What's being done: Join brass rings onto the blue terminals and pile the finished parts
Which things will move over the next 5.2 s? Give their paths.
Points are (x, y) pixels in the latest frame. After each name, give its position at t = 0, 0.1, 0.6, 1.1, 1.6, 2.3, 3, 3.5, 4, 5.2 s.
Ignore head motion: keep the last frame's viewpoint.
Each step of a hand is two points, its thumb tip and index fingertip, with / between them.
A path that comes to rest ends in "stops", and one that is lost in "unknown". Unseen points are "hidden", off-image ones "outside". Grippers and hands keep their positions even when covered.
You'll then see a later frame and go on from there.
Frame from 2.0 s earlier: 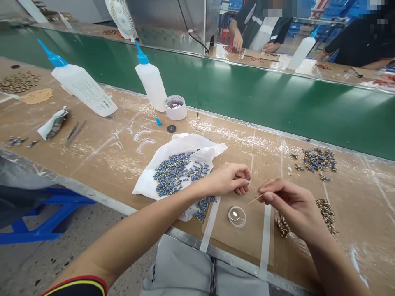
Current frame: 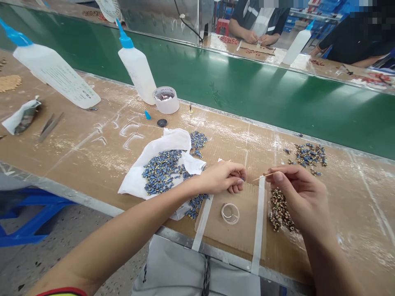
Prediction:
wooden toothpick: (263, 177) (257, 191) (230, 209) stops
blue terminal: (244, 180) (243, 180) (241, 176) (242, 175) (242, 176) (242, 170) (247, 175) (248, 174) (244, 179) (243, 176)
brass ring: hidden hidden hidden hidden (264, 179) (261, 176) (258, 171) (252, 174) (247, 179) (246, 177)
left hand: (245, 183)/(245, 185) (245, 183)/(247, 184) (244, 177)/(244, 180) (243, 176)/(243, 179) (242, 178)/(242, 181) (242, 174)/(244, 175) (248, 177)/(245, 180) (248, 177)/(245, 181) (240, 179)/(240, 183) (243, 180)/(241, 183)
right hand: (272, 176)/(270, 175) (264, 186)/(261, 187) (248, 195)/(242, 188) (272, 183)/(273, 188) (264, 181)/(264, 178) (264, 175)/(262, 178) (260, 174)/(256, 169) (253, 178)/(252, 177) (250, 181)/(250, 187) (247, 177)/(246, 180)

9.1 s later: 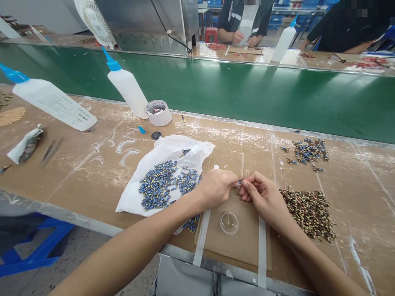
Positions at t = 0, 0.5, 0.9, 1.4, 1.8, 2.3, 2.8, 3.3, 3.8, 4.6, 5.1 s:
blue terminal: (240, 182) (242, 179) (241, 181) (241, 184) (241, 187) (247, 184) (291, 159) hidden hidden hidden hidden
brass ring: (242, 181) (244, 178) (244, 181) (243, 183) (243, 187) (251, 183) (294, 159) hidden hidden hidden hidden
blue terminal: hidden hidden hidden hidden hidden hidden hidden hidden (225, 174) (237, 182) (239, 185)
left hand: (234, 183)/(233, 191) (239, 182)/(234, 189) (238, 184)/(234, 191) (236, 187)/(232, 195) (245, 186)/(233, 203) (232, 178)/(222, 189) (210, 192)/(206, 193) (209, 187)/(207, 190) (225, 178)/(228, 177) (234, 183)/(240, 183) (237, 186)/(241, 186)
right hand: (243, 181)/(245, 190) (246, 180)/(245, 182) (244, 183)/(244, 189) (241, 184)/(245, 192) (247, 190)/(240, 184) (250, 186)/(246, 183) (292, 160)/(291, 159) (319, 154)/(316, 151) (249, 191)/(240, 188) (228, 215)/(229, 218) (235, 215)/(235, 224)

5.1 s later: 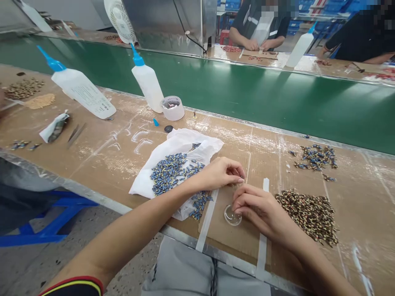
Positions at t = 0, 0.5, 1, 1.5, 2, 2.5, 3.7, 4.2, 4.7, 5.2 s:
wooden toothpick: (235, 212) (250, 194) (257, 180) (254, 182) (253, 183) (255, 182) (253, 185) (234, 215) (232, 209) (232, 209)
blue terminal: (244, 181) (247, 186) (248, 185) (246, 186) (246, 187) (247, 186) (248, 189) (244, 186) (244, 179) (241, 173)
left hand: (241, 181)/(245, 182) (246, 189)/(249, 188) (248, 191)/(249, 191) (248, 192)/(247, 192) (249, 195)/(246, 191) (246, 193)/(248, 190) (251, 197)/(247, 195) (246, 190)/(247, 189) (246, 181)/(243, 180) (241, 175)/(244, 177)
right hand: (238, 206)/(237, 215) (257, 187)/(253, 190) (263, 179)/(264, 176) (259, 181)/(259, 179) (259, 183)/(259, 183) (259, 180)/(261, 180) (257, 187)/(258, 186) (241, 215)/(238, 219) (239, 210)/(231, 199) (290, 186)/(285, 186)

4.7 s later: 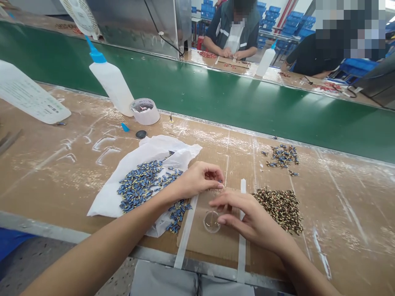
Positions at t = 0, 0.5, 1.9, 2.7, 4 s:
brass ring: hidden hidden (234, 179) (230, 180) (225, 189)
left hand: (224, 187)/(222, 186) (220, 181)/(223, 183) (227, 184)/(230, 182) (223, 182)/(222, 186) (218, 190)/(220, 195)
right hand: (218, 219)/(209, 209) (264, 187)/(261, 187) (235, 180)/(233, 176) (231, 185)/(230, 183) (227, 191)/(228, 196)

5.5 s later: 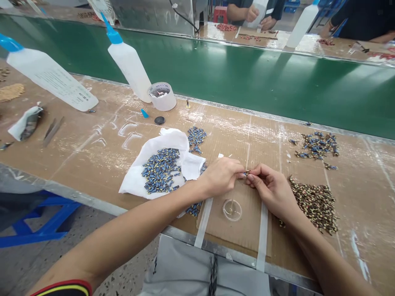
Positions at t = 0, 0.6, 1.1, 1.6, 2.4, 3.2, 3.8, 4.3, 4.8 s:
wooden toothpick: (232, 206) (232, 206) (232, 206) (232, 206) (232, 206) (232, 206) (231, 206) (231, 210) (264, 188)
blue terminal: hidden hidden hidden hidden hidden (234, 167) (236, 164) (237, 162) (249, 177)
left hand: (242, 175)/(238, 182) (240, 177)/(238, 183) (255, 181)/(245, 194) (253, 176)/(246, 200) (208, 167)/(202, 167) (232, 169)/(234, 172) (235, 164)/(241, 166) (237, 163)/(240, 166) (251, 178)/(251, 181)
right hand: (248, 175)/(249, 182) (247, 176)/(248, 184) (255, 181)/(252, 171) (253, 183)/(252, 183) unknown

